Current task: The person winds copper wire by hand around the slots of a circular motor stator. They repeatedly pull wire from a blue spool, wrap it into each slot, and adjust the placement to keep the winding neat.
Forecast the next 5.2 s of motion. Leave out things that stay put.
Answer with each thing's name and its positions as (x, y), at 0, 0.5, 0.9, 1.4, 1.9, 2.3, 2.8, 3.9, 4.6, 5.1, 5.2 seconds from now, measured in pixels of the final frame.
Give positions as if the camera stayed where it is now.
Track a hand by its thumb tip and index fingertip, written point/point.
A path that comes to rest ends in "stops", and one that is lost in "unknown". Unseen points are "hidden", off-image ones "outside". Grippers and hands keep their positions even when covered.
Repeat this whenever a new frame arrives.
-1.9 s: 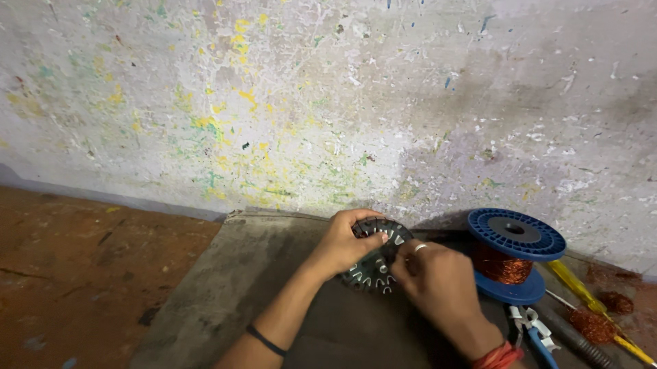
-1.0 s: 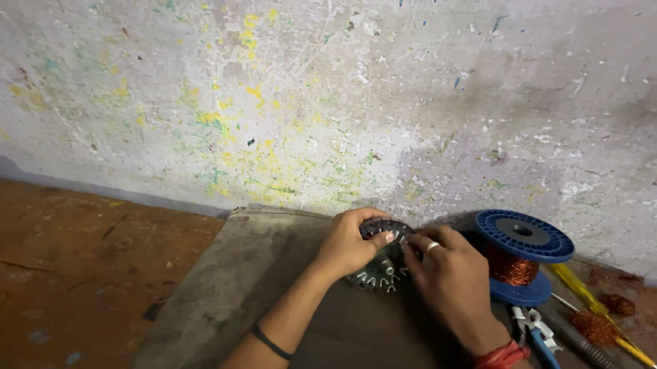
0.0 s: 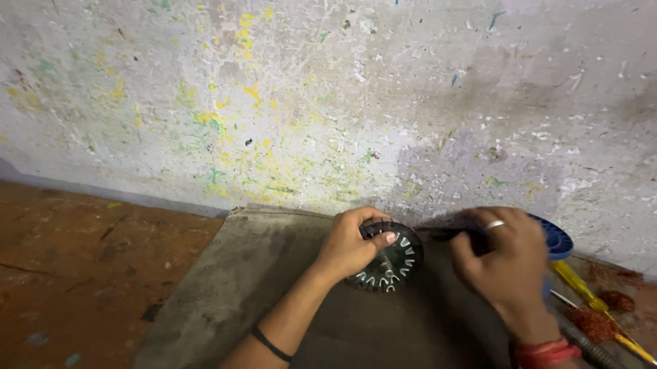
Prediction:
round slotted motor stator: (385, 256) (381, 256) (383, 254) (381, 256) (388, 260) (397, 263) (403, 265) (379, 258) (373, 252) (377, 253) (380, 254)
left hand: (394, 236)/(390, 223) (392, 236)/(387, 226) (392, 237)/(390, 226) (379, 231)/(389, 223) (388, 234)/(400, 226) (395, 248)/(408, 220) (404, 254)/(416, 234) (392, 240)/(391, 224) (379, 230)/(377, 216) (380, 231)/(377, 218) (384, 234)/(383, 221)
right hand: (459, 233)/(468, 217) (413, 245)/(417, 237) (468, 227)/(479, 220) (427, 245)/(432, 222) (412, 245)/(413, 236) (419, 235)/(424, 226) (443, 232)/(448, 235) (395, 258)/(399, 239) (467, 238)/(480, 229) (465, 235)/(469, 210) (418, 255)/(420, 226)

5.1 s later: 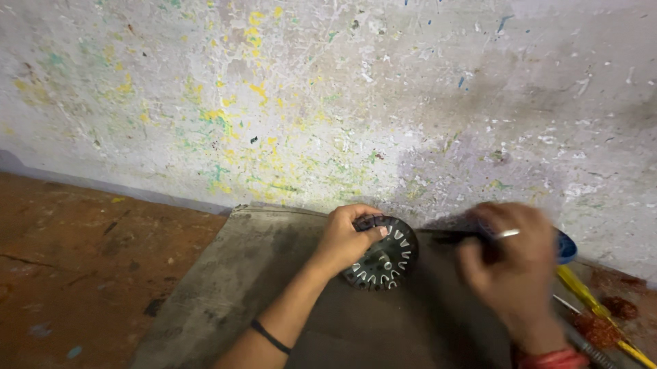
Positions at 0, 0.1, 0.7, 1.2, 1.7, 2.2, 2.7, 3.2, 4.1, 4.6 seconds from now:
round slotted motor stator: (381, 252) (385, 253) (388, 259) (403, 264) (398, 263) (390, 255) (389, 253) (374, 247) stops
left hand: (385, 230)/(381, 217) (389, 234)/(388, 221) (387, 230)/(399, 224) (397, 251)/(418, 221) (396, 245)/(405, 238) (396, 237)/(396, 231) (397, 240)/(394, 230) (381, 226)/(373, 224) (385, 229)/(379, 222) (378, 216)/(373, 222)
right hand: (471, 237)/(476, 212) (423, 256)/(426, 227) (416, 248)/(419, 241) (429, 233)/(434, 229) (446, 237)/(451, 240) (440, 244)/(443, 245) (449, 229)/(456, 225) (463, 242)/(471, 237) (524, 220)/(538, 218) (553, 239)/(593, 251)

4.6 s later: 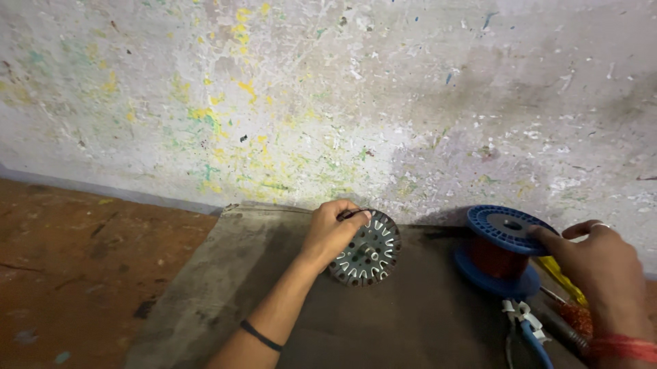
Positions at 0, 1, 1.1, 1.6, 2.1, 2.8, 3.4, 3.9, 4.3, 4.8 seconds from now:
round slotted motor stator: (363, 247) (360, 236) (360, 236) (360, 236) (360, 236) (360, 236) (360, 236) (360, 236) (360, 236) (377, 244)
blue spool of copper wire: (505, 252) (470, 192) (438, 203) (389, 174) (420, 186) (407, 222) (378, 185) (382, 197) (435, 204) (483, 249)
left hand: (366, 216)/(361, 222) (400, 231)/(397, 178) (412, 240)/(387, 167) (401, 213)/(327, 160) (391, 201)/(338, 144) (407, 226)/(401, 170) (397, 220)/(372, 163) (400, 246)/(417, 188) (372, 223)/(377, 172) (376, 227)/(376, 223)
right hand: (537, 233)/(575, 244) (498, 205)/(471, 193) (493, 210)/(467, 201) (407, 236)/(387, 227) (401, 245)/(398, 226) (513, 220)/(512, 227) (384, 260)/(384, 233) (427, 235)/(423, 207) (470, 211)/(432, 203) (489, 236)/(473, 228)

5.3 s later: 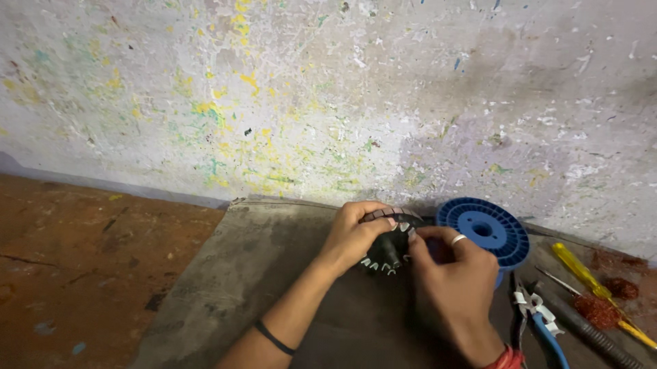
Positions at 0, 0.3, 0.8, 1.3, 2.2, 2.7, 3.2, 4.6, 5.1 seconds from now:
round slotted motor stator: (389, 240) (394, 244) (384, 236) (377, 244) (382, 247) (378, 246) (374, 245) stops
left hand: (394, 222)/(399, 217) (392, 226)/(401, 218) (382, 205)/(383, 196) (388, 217)/(393, 210) (389, 227)/(394, 225) (391, 230)/(394, 221) (389, 233)/(385, 225) (386, 232)/(381, 223) (375, 215)/(377, 220)
right hand: (420, 238)/(425, 236) (417, 240)/(431, 224) (420, 241)/(421, 230) (418, 246)/(421, 235) (435, 227)/(433, 217) (430, 230)/(434, 227) (403, 253)/(401, 246) (397, 260)/(402, 254) (401, 263)/(405, 240)

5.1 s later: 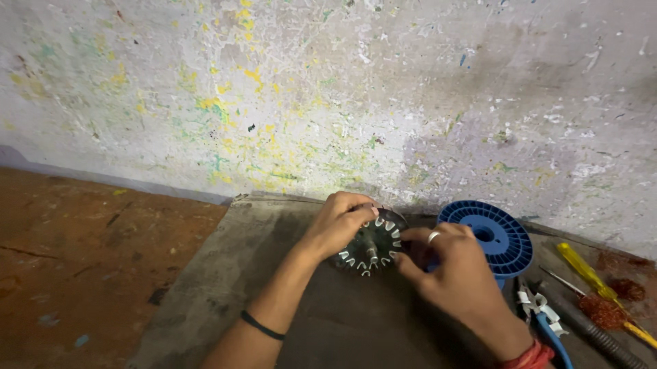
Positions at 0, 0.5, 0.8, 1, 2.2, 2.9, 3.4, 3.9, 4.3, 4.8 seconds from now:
round slotted motor stator: (371, 240) (386, 249) (384, 248) (375, 242) (360, 232) (377, 241) (361, 235) (382, 246) (384, 249) (370, 237)
left hand: (375, 212)/(377, 217) (398, 237)/(408, 222) (397, 232)/(410, 224) (379, 217)/(387, 217) (373, 212)/(368, 198) (389, 232)/(391, 217) (371, 211)/(366, 202) (395, 234)/(405, 215) (392, 241)/(411, 217) (377, 216)/(378, 209)
right hand: (401, 261)/(405, 238) (424, 221)/(427, 215) (434, 228)/(437, 225) (424, 247)/(426, 246) (397, 270)/(407, 264) (398, 248)/(401, 243) (388, 264)/(394, 250) (419, 226)/(422, 222) (430, 223)/(437, 226) (407, 266)/(414, 269)

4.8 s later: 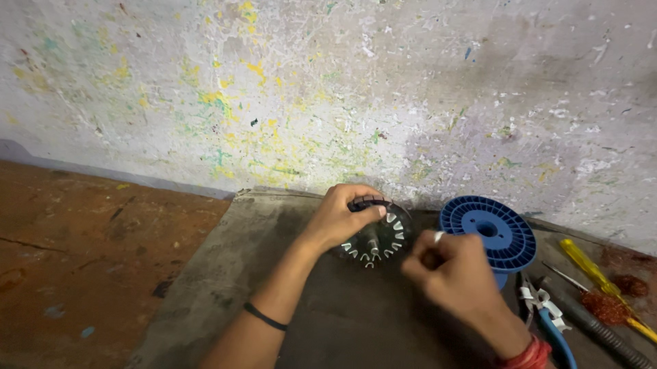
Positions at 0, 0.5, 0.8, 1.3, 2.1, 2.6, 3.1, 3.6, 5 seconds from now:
round slotted motor stator: (374, 232) (375, 234) (382, 239) (371, 230) (379, 234) (363, 226) (387, 238) (394, 247) (380, 236)
left hand: (381, 211)/(382, 204) (389, 224)/(389, 213) (401, 232)/(396, 223) (386, 215)/(377, 207) (393, 225)/(389, 217) (372, 200)/(367, 208) (396, 221)/(403, 219) (404, 240)/(414, 222) (391, 229)/(390, 221)
right hand: (410, 261)/(418, 264) (400, 239)/(412, 237) (399, 245)/(401, 244) (405, 249)/(409, 252) (405, 245)/(402, 254) (399, 267)/(395, 265) (409, 240)/(405, 238) (441, 218)/(441, 221) (394, 247)/(398, 243)

